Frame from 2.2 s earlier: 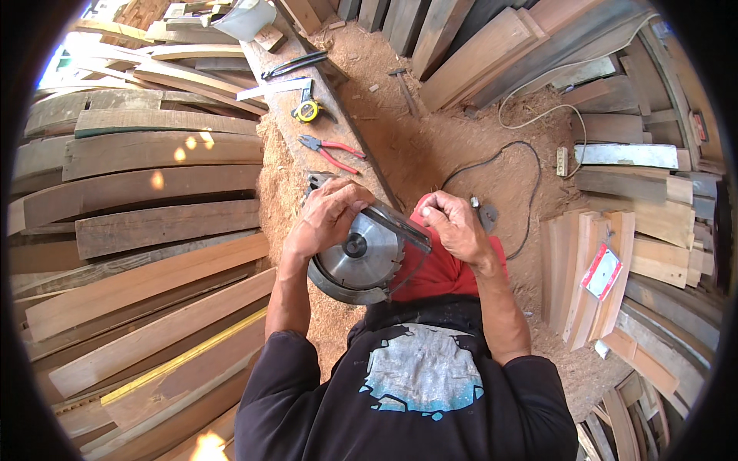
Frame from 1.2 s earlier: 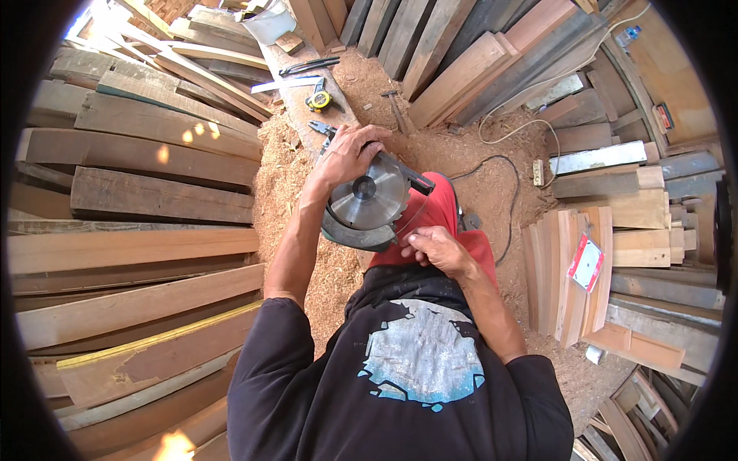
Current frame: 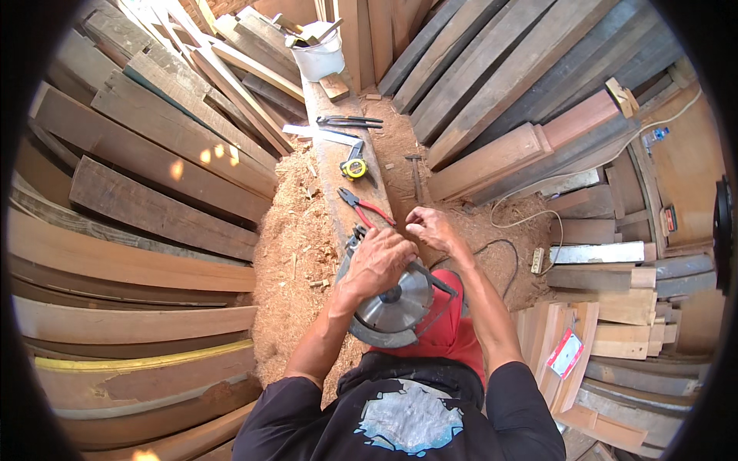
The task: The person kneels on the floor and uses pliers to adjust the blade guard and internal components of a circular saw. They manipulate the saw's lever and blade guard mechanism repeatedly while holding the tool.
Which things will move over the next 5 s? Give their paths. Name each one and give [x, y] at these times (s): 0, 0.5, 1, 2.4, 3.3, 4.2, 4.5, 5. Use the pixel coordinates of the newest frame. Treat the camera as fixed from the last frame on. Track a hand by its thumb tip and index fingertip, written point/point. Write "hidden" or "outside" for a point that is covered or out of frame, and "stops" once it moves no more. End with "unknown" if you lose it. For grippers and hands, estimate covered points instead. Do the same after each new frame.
circular saw: [390, 298] [386, 298] [390, 295] [386, 286] [382, 276] [381, 279] [384, 285] [384, 284]
red-handled pliers: [363, 209] [362, 206] [402, 225] [444, 387] [442, 379] [441, 364] [480, 357] [481, 303]
left hand: [412, 260]/[414, 254] [412, 262]/[415, 256] [412, 254]/[412, 250] [402, 252]/[406, 239] [394, 237]/[398, 223] [393, 241]/[396, 228] [397, 249]/[402, 235] [400, 252]/[404, 240]
right hand: [408, 228]/[409, 222] [386, 230]/[385, 216] [421, 239]/[423, 236] [447, 400]/[428, 383] [448, 396]/[427, 377] [444, 384]/[440, 379] [482, 373]/[477, 369] [491, 317]/[485, 311]

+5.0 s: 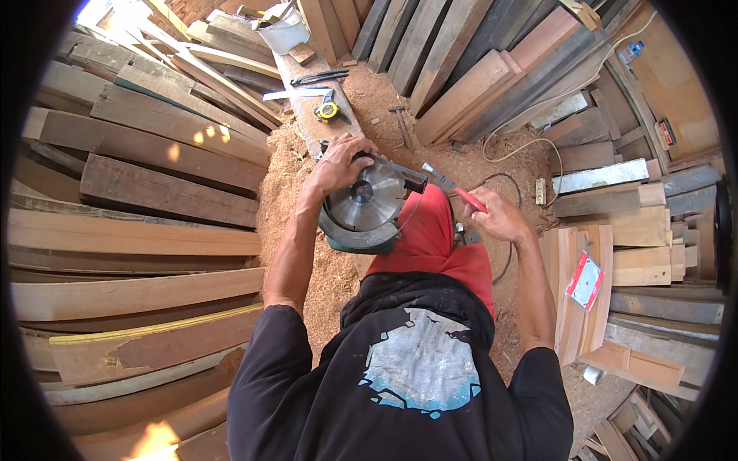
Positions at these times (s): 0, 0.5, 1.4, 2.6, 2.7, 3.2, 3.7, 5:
red-handled pliers: [457, 191] [457, 196] [456, 244] [427, 265] [426, 266] [430, 266] [428, 268] [434, 258]
right hand: [480, 217]/[473, 213] [478, 229]/[471, 225] [462, 278]/[456, 276] [442, 299]/[432, 297] [442, 299]/[432, 298] [446, 297]/[436, 297] [449, 290]/[435, 288] [445, 286]/[437, 279]

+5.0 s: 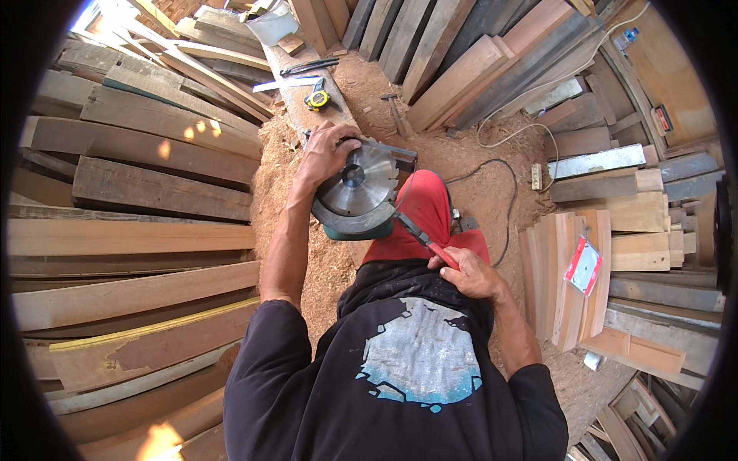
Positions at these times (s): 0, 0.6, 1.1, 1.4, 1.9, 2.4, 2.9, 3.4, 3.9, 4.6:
right hand: [442, 272]/[434, 265] [440, 273]/[435, 276] [439, 272]/[431, 256] [441, 269]/[439, 263] [441, 272]/[440, 271] [439, 275]/[434, 273] [443, 272]/[441, 246] [443, 269]/[439, 245] [446, 270]/[446, 259] [447, 275]/[440, 273]

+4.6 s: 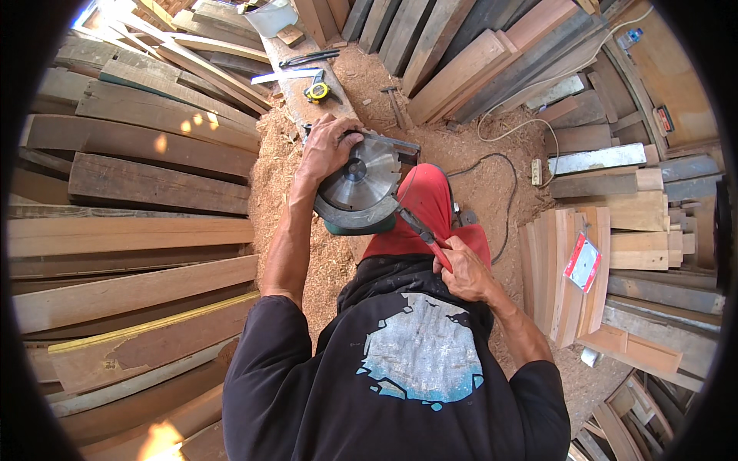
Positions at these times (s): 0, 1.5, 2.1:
red-handled pliers: [429, 239] [464, 215] [466, 211]
left hand: [361, 137]/[358, 127] [351, 137]/[360, 128] [347, 141]/[360, 128]
right hand: [448, 271]/[442, 268] [466, 249]/[459, 240] [467, 244]/[460, 236]

